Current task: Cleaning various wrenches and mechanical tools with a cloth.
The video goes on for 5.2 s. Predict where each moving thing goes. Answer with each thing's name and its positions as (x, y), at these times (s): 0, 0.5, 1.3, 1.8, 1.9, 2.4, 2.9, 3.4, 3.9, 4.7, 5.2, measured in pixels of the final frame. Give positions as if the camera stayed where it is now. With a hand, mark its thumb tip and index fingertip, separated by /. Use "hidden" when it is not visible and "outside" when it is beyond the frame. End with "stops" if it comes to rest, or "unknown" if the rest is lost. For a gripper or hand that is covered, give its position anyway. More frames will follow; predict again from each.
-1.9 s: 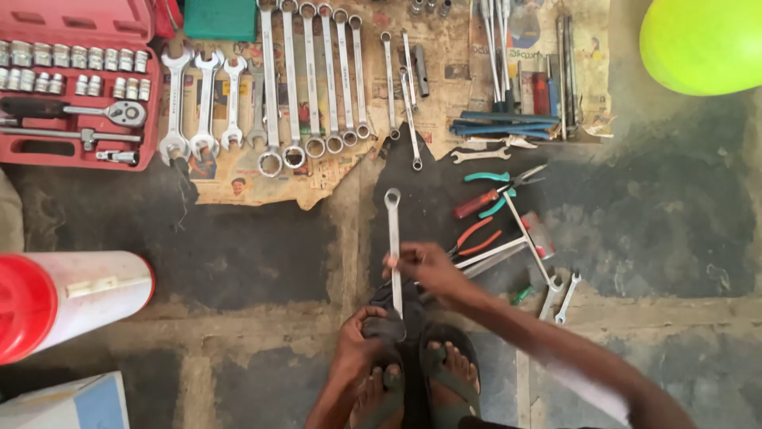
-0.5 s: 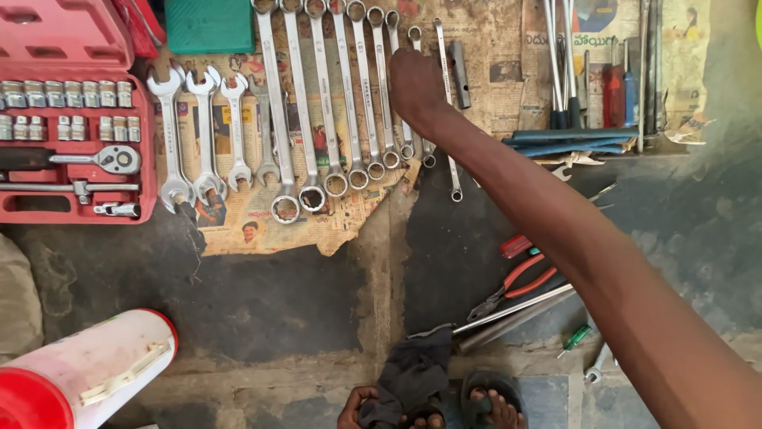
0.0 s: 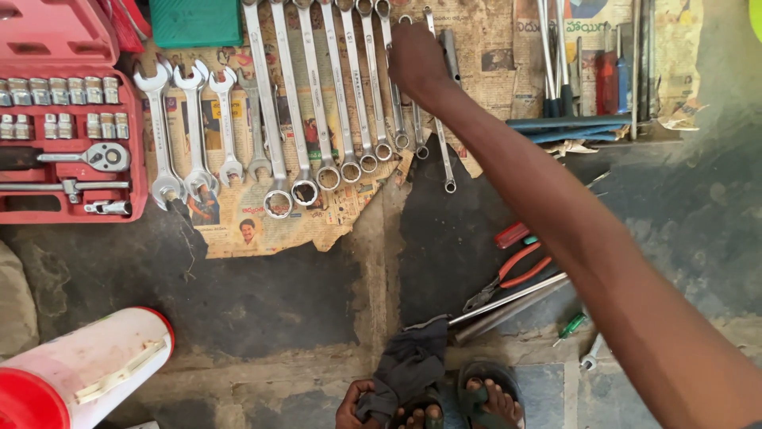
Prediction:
silver double ring wrench: (414, 91) (421, 107) (421, 209) (376, 369) (382, 368) (380, 374) (370, 384) (367, 396) (360, 403) (374, 387) (384, 414)
dark grey cloth: hidden (395, 380) (379, 409) outside outside (367, 424) outside (409, 426) (370, 426) outside (288, 405)
right hand: (398, 52)/(401, 49) (426, 195)/(432, 169) (497, 225)/(489, 236) outside outside outside outside outside outside outside outside

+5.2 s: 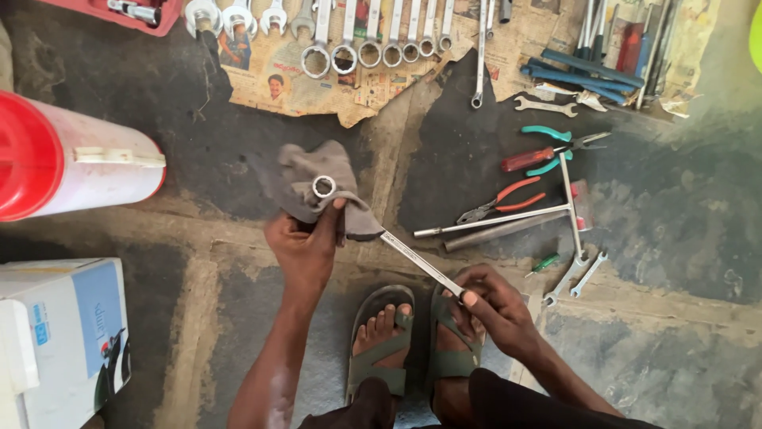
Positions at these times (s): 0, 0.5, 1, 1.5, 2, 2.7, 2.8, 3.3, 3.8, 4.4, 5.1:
silver double ring wrench: (395, 242) (428, 258) (430, 271) (418, 297) (448, 270) (469, 239) (468, 241) (443, 271) (441, 283) (453, 256) (443, 271)
dark grey cloth: (324, 191) (369, 228) (383, 227) (370, 249) (380, 266) (412, 241) (402, 240) (367, 212) (362, 205) (377, 216) (381, 226)
left hand: (339, 200)/(337, 202) (375, 231)/(372, 226) (382, 233)/(383, 223) (334, 241)/(347, 227) (385, 301)/(385, 282) (400, 265)/(405, 255) (382, 251)/(391, 248) (338, 238)/(359, 213) (396, 237)/(385, 219) (372, 242)/(369, 238) (345, 217)/(373, 193)
right hand: (468, 296)/(458, 285) (444, 284)/(432, 275) (441, 285)/(429, 292) (442, 309)/(436, 315) (464, 281)/(456, 281) (479, 259)/(472, 263) (479, 262)/(471, 266) (452, 279)/(453, 297) (457, 280)/(461, 316) (463, 258)/(461, 288) (448, 276)/(458, 297)

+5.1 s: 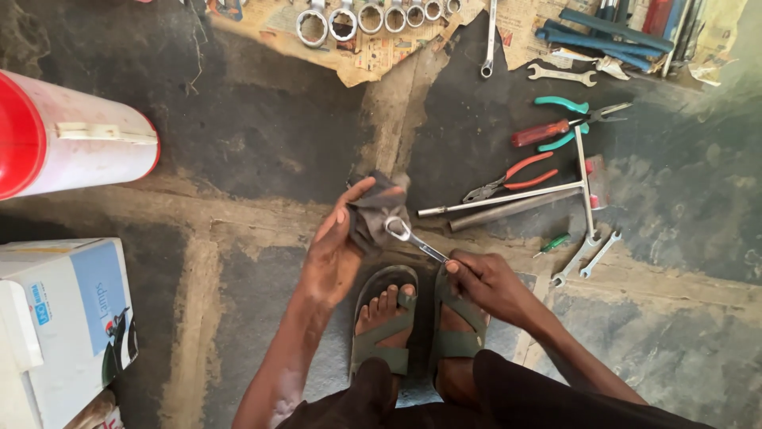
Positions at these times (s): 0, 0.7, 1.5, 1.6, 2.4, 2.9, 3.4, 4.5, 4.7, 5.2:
silver double ring wrench: (443, 259) (441, 246) (472, 255) (467, 258) (459, 247) (465, 255) (483, 259) (438, 241) (436, 239) (454, 234)
dark grey cloth: (376, 214) (382, 218) (348, 246) (360, 237) (394, 232) (396, 235) (388, 253) (419, 227) (415, 205) (360, 209)
left hand: (338, 206)/(369, 179) (389, 235)/(386, 212) (347, 240)/(347, 221) (358, 240)/(358, 225) (391, 282)/(408, 260) (400, 300)/(413, 279) (362, 275)/(366, 251) (396, 222)/(410, 233) (385, 219)/(402, 233) (328, 224)/(352, 211)
right hand: (447, 265)/(458, 285) (452, 250)/(455, 243) (480, 259)/(482, 257) (477, 261)/(480, 257) (465, 257)/(463, 246) (463, 264)/(466, 249) (488, 264)/(495, 251) (456, 255)/(463, 250) (456, 255)/(463, 249) (473, 246)/(482, 239)

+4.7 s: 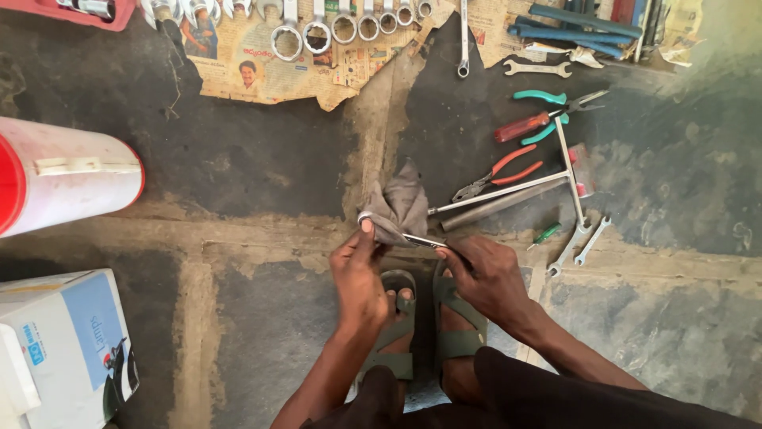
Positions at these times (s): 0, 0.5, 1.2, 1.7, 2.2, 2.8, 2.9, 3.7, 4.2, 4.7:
silver double ring wrench: (420, 241) (438, 234) (437, 242) (475, 209) (438, 241) (427, 248) (425, 252) (428, 265) (437, 253) (413, 278)
dark grey cloth: (396, 209) (342, 217) (378, 176) (379, 167) (317, 198) (369, 202) (362, 206) (382, 244) (333, 197) (366, 238)
left hand: (368, 224)/(386, 237) (311, 234)/(335, 219) (357, 216)/(363, 216) (385, 193)/(380, 185) (292, 192)/(302, 184) (367, 228)/(372, 220) (363, 228)/(369, 220) (367, 244)/(381, 242) (367, 237)/(370, 235) (372, 256)/(372, 237)
right hand: (441, 254)/(448, 248) (457, 245)/(465, 236) (453, 250)/(458, 243) (486, 226)/(482, 240) (449, 253)/(445, 259) (436, 258)/(436, 265) (434, 263)/(436, 274) (441, 277)/(442, 284) (450, 268)/(451, 263) (428, 287)/(430, 312)

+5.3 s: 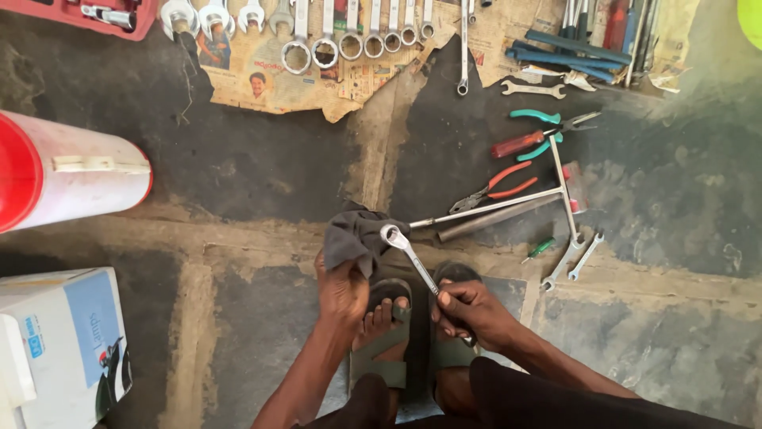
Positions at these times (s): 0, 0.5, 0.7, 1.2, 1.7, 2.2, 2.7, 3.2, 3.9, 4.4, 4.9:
silver double ring wrench: (427, 279) (430, 278) (425, 292) (453, 249) (427, 283) (423, 270) (418, 254) (416, 250) (421, 249) (415, 261) (419, 257)
dark grey cloth: (357, 241) (355, 245) (365, 256) (344, 251) (371, 248) (380, 243) (409, 242) (361, 218) (347, 225) (369, 228) (362, 225)
left hand: (359, 252)/(350, 239) (349, 281)/(356, 247) (369, 283)/(370, 266) (383, 275)/(381, 250) (366, 272)/(357, 241) (365, 253)/(378, 246) (423, 262)/(421, 268) (381, 215)/(376, 216) (305, 239)/(344, 221) (364, 225)/(370, 237) (339, 229)/(350, 237)
right hand: (441, 294)/(438, 320) (447, 291)/(443, 320) (443, 307)/(445, 333) (460, 260)/(462, 242) (439, 286)/(443, 283) (436, 280)/(440, 279) (434, 274)/(433, 283) (438, 263)/(445, 260) (439, 262)/(445, 259) (431, 272)/(441, 268) (438, 270)/(445, 269)

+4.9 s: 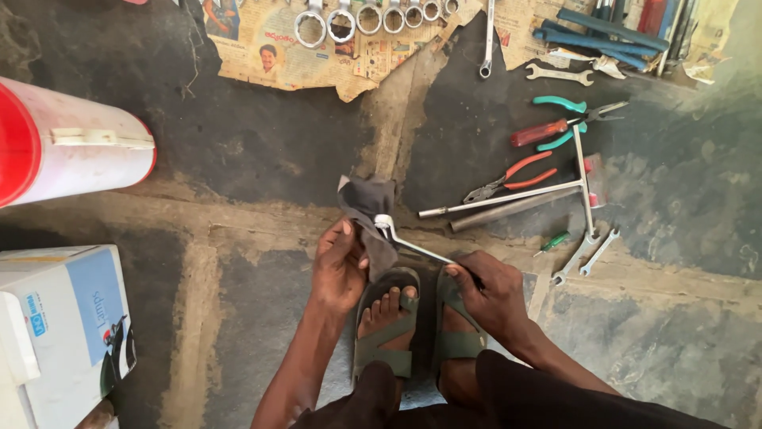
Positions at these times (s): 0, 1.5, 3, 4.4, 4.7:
silver double ring wrench: (429, 254) (420, 289) (429, 263) (436, 216) (469, 247)
dark grey cloth: (370, 218) (366, 207) (359, 276) (469, 247) (460, 261)
left hand: (345, 222)/(357, 231) (384, 230)/(378, 228) (357, 224)/(372, 221) (440, 248)/(463, 239) (468, 271)/(478, 278)
right hand: (448, 268)/(455, 267) (432, 283)/(431, 311) (448, 281)/(443, 311) (510, 277)/(483, 233) (466, 219)/(447, 224)

